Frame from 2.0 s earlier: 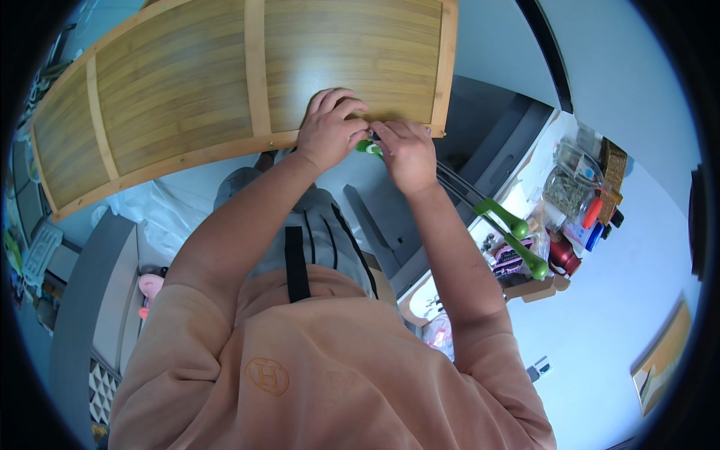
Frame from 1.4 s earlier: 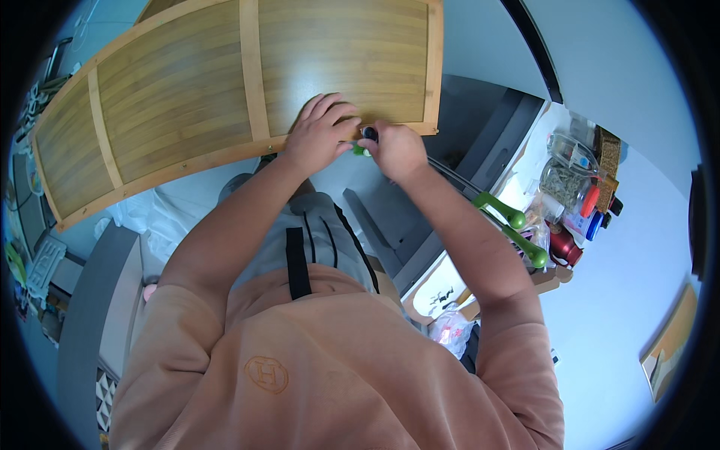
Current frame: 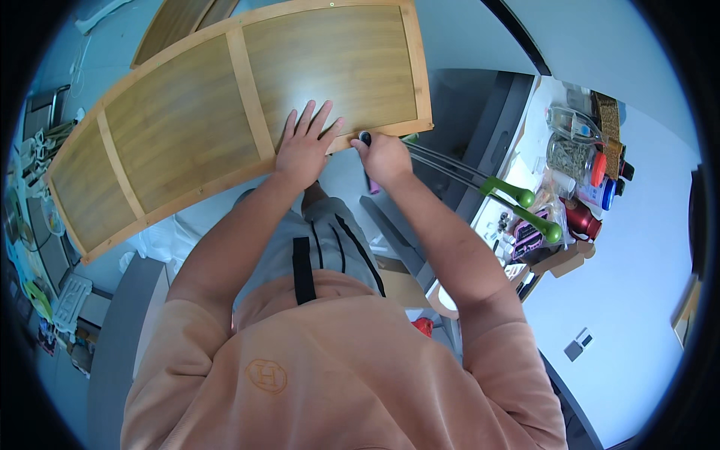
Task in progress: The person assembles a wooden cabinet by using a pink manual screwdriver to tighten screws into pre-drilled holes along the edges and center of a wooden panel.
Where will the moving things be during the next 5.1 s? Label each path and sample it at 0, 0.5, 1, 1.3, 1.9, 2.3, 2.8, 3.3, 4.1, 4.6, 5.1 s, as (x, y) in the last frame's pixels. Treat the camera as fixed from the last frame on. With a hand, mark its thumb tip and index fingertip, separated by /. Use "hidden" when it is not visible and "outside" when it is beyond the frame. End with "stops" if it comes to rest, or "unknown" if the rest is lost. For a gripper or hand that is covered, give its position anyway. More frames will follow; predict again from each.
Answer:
pink and black ratchet screwdriver: (369, 161) (364, 144) (391, 123) (368, 139) (363, 134) (366, 126) (329, 161) (315, 159) (327, 144) (308, 157) (308, 185)
right hand: (357, 144)/(371, 146) (359, 144)/(371, 148) (364, 139)/(369, 131) (358, 147)/(367, 140) (365, 142)/(361, 133) (365, 135)/(361, 124) (309, 162)/(312, 145) (305, 168)/(305, 150) (306, 161)/(302, 152) (295, 164)/(305, 151) (292, 162)/(306, 160)

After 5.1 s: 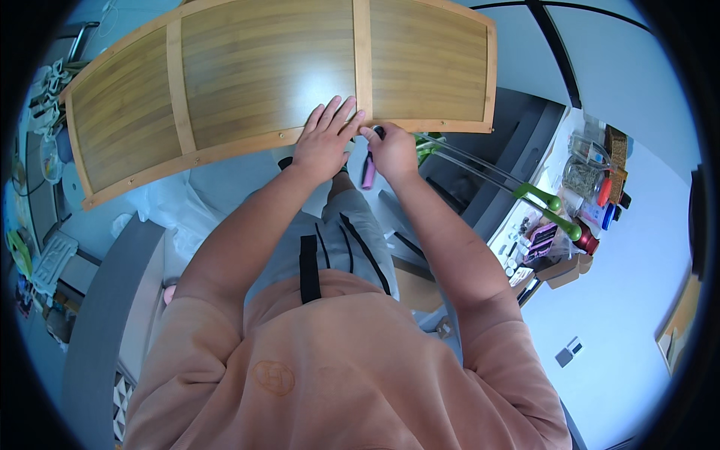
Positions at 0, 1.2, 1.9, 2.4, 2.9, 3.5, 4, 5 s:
pink and black ratchet screwdriver: (371, 161) (374, 162) (402, 134) (403, 122) (380, 154) (334, 161) (314, 125) (316, 127)
left hand: (346, 153)/(363, 113) (343, 152)/(360, 114) (340, 152)/(359, 114) (340, 150)/(360, 112) (333, 147)/(358, 111) (297, 159)/(303, 123) (267, 159)/(271, 119) (267, 159)/(277, 120)
right hand: (361, 134)/(372, 136) (360, 129)/(375, 131) (364, 138)/(377, 131) (365, 135)/(374, 125) (359, 132)/(369, 126) (324, 131)/(322, 125) (302, 130)/(302, 119) unknown

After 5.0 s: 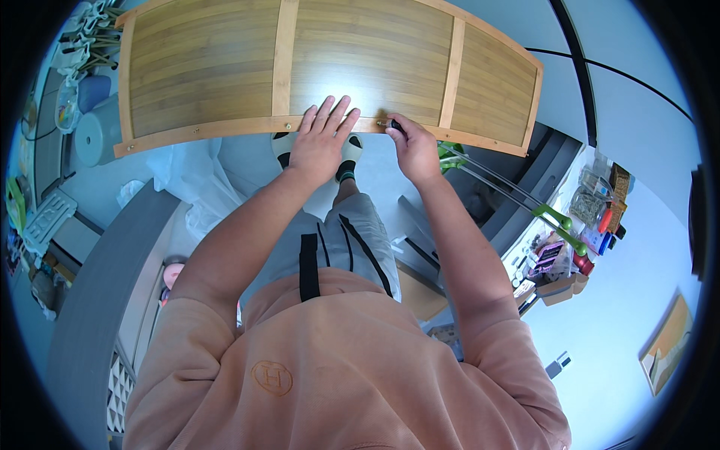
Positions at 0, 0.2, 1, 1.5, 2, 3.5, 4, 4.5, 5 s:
pink and black ratchet screwdriver: (394, 126) (395, 126) (389, 127) (389, 124) (386, 122) (410, 122) (384, 156) (383, 125) (387, 124)

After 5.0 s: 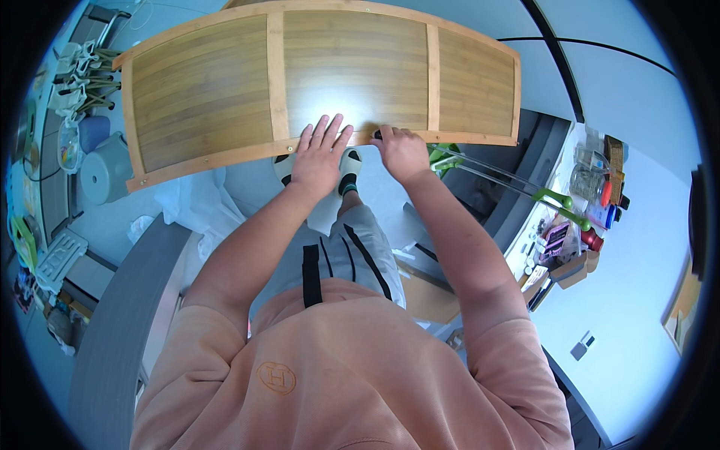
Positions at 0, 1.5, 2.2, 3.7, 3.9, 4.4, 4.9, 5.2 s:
pink and black ratchet screwdriver: (380, 135) (392, 120) (327, 147) (321, 172) (322, 149) (321, 151) (319, 175) (321, 144)
right hand: (372, 141)/(382, 132) (370, 111)/(372, 108) (312, 151)/(318, 138) (306, 151)/(324, 151) (315, 158)/(323, 143) (313, 158)/(325, 151) (307, 158)/(324, 158) (317, 152)/(329, 146)

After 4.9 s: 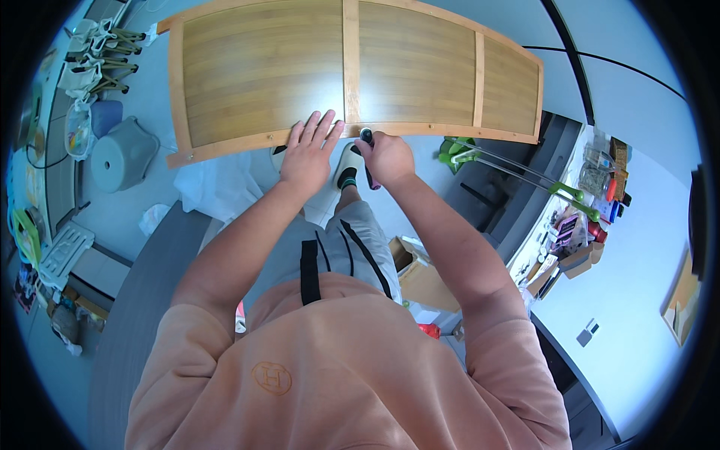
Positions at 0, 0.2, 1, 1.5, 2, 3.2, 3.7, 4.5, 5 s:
pink and black ratchet screwdriver: (370, 161) (375, 131) (376, 132) (368, 136) (370, 158) (352, 145) (308, 134) (294, 136) (303, 139)
right hand: (361, 145)/(375, 145) (372, 139)/(383, 134) (374, 137)/(384, 135) (363, 143)/(375, 143) (358, 142)/(374, 146) (331, 130)/(332, 119) (295, 140)/(300, 123) (290, 147)/(297, 140) (297, 151)/(303, 135)

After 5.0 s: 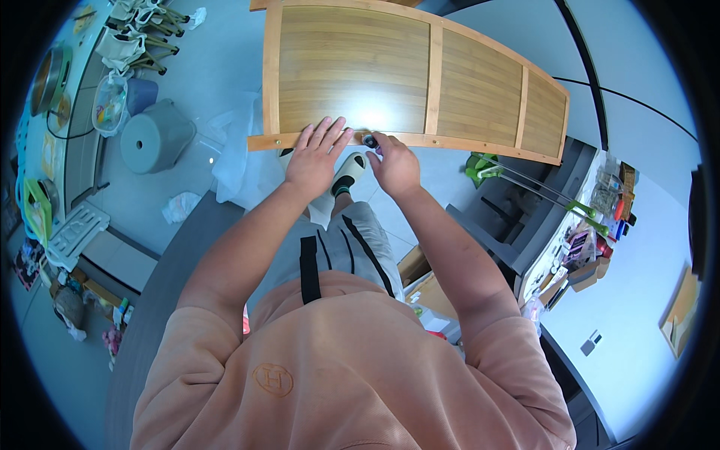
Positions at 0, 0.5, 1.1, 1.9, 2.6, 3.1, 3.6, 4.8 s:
pink and black ratchet screwdriver: (372, 143) (369, 166) (378, 139) (375, 141) (364, 165) (371, 136) (379, 134) (326, 146)
left hand: (326, 161)/(350, 129) (328, 162)/(350, 131) (329, 161)/(353, 130) (327, 159)/(352, 130) (324, 161)/(351, 130) (323, 160)/(347, 127) (327, 154)/(351, 127) (281, 157)/(299, 125)
right hand: (366, 154)/(372, 139) (365, 155)/(374, 162) (384, 141)/(386, 133) (378, 147)/(384, 150) (359, 147)/(371, 154) (364, 147)/(370, 135) (371, 145)/(372, 135) (312, 150)/(319, 137)

